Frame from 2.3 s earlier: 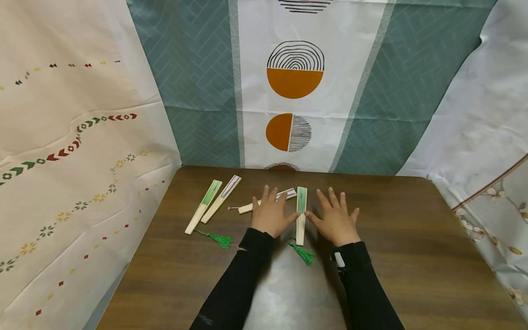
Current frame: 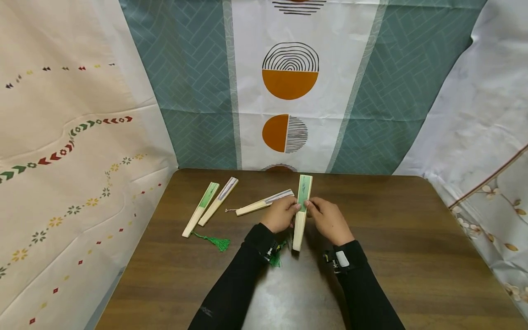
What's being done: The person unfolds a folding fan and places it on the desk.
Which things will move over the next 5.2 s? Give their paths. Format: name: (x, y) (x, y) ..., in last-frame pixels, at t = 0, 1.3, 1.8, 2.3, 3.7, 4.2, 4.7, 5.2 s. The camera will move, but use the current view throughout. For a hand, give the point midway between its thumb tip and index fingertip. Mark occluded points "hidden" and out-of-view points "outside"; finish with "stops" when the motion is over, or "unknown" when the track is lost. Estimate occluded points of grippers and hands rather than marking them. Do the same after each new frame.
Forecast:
green folding fan with tassel: (302, 211) (301, 204) (301, 200) (302, 198) (303, 190) (303, 188) (303, 183) (303, 178)
left hand: (298, 210) (294, 204) (291, 201) (290, 199) (283, 195) (282, 192) (276, 191) (274, 187)
right hand: (303, 203) (304, 207) (308, 204) (310, 202) (318, 198) (319, 197) (322, 195) (324, 192)

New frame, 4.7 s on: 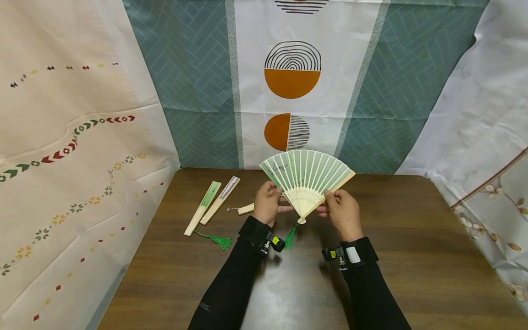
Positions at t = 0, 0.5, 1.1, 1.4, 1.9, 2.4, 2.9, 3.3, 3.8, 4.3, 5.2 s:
green folding fan with tassel: (305, 182) (305, 178) (306, 172) (306, 168) (309, 163) (323, 171) (379, 193) (406, 201) (405, 204) (408, 204) (407, 208)
left hand: (278, 190) (276, 186) (273, 185) (271, 185) (271, 184) (285, 190) (338, 200) (363, 199) (363, 196) (367, 197) (313, 183)
right hand: (324, 194) (326, 191) (331, 188) (333, 187) (339, 187) (353, 194) (405, 218) (431, 230) (433, 231) (439, 236) (378, 218)

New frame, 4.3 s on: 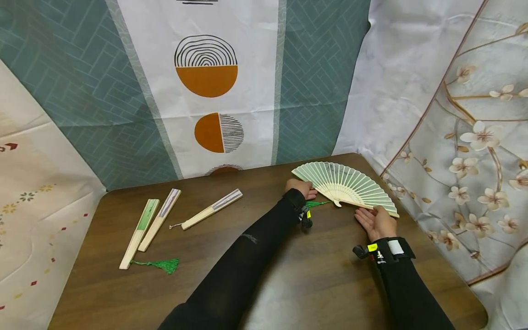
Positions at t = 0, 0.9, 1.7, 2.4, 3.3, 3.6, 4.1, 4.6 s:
white floral folding fan: (212, 209) (212, 209) (222, 210) (229, 211) (238, 212) (240, 209) (240, 206) (240, 202)
left hand: (309, 184) (254, 181) (217, 211) (227, 211) (237, 206) (236, 208) (233, 207) (229, 205)
right hand: (372, 208) (318, 203) (229, 217) (232, 211) (237, 204) (241, 204) (245, 202) (250, 198)

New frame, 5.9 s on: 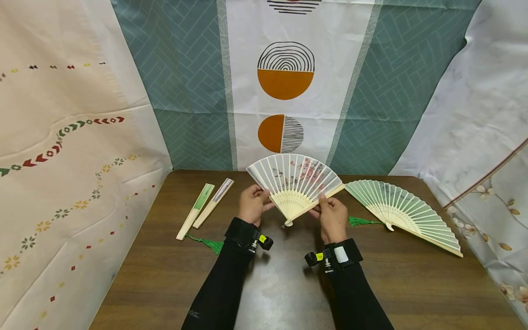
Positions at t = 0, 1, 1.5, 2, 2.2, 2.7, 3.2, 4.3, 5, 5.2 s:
white floral folding fan: (293, 188) (293, 171) (302, 172) (316, 181) (334, 199) (361, 245) (367, 245) stops
white floral folding fan: (214, 203) (214, 203) (214, 203) (214, 203) (214, 203) (214, 203) (214, 203) (214, 203) (220, 201) (232, 201)
left hand: (267, 191) (258, 185) (265, 187) (276, 193) (293, 205) (314, 232) (321, 233) (270, 201) (233, 208) (230, 208)
right hand: (316, 197) (328, 195) (338, 199) (351, 205) (369, 225) (397, 279) (403, 284) (353, 249) (259, 211) (258, 214)

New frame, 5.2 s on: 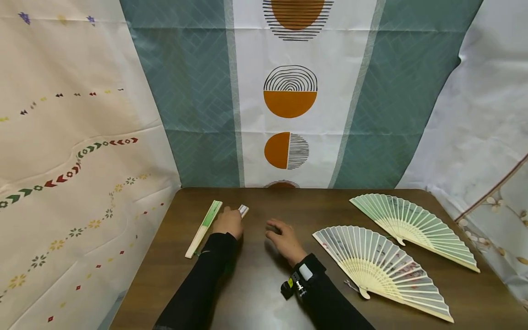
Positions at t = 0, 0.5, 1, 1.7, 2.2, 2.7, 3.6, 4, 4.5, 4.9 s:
white floral folding fan: (238, 215) (252, 223) (286, 229) (291, 231) (292, 227) (292, 220) (293, 208) (294, 202) (295, 193) (297, 185)
left hand: (236, 222) (250, 224) (284, 214) (286, 218) (282, 216) (275, 211) (265, 206) (261, 204) (256, 201) (253, 200)
right hand: (264, 228) (270, 226) (287, 217) (291, 226) (295, 224) (304, 219) (315, 212) (319, 211) (326, 210) (330, 211)

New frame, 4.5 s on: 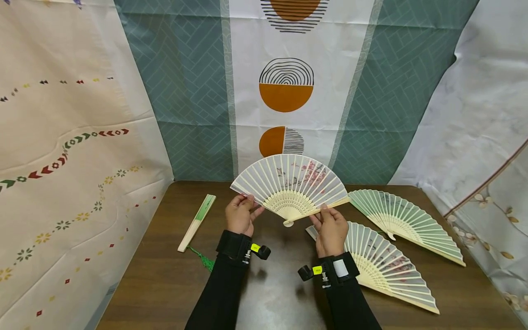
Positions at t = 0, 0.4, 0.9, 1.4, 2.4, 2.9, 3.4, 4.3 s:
white floral folding fan: (290, 189) (291, 181) (290, 183) (283, 190) (273, 260) (277, 267) (275, 271) (272, 271)
green folding fan with tassel: (196, 222) (196, 222) (196, 222) (196, 222) (196, 222) (196, 222) (196, 222) (209, 201)
left hand: (250, 196) (247, 195) (247, 195) (237, 202) (229, 256) (233, 260) (229, 262) (215, 203)
right hand: (319, 205) (324, 207) (326, 212) (319, 219) (313, 297) (319, 306) (318, 325) (261, 214)

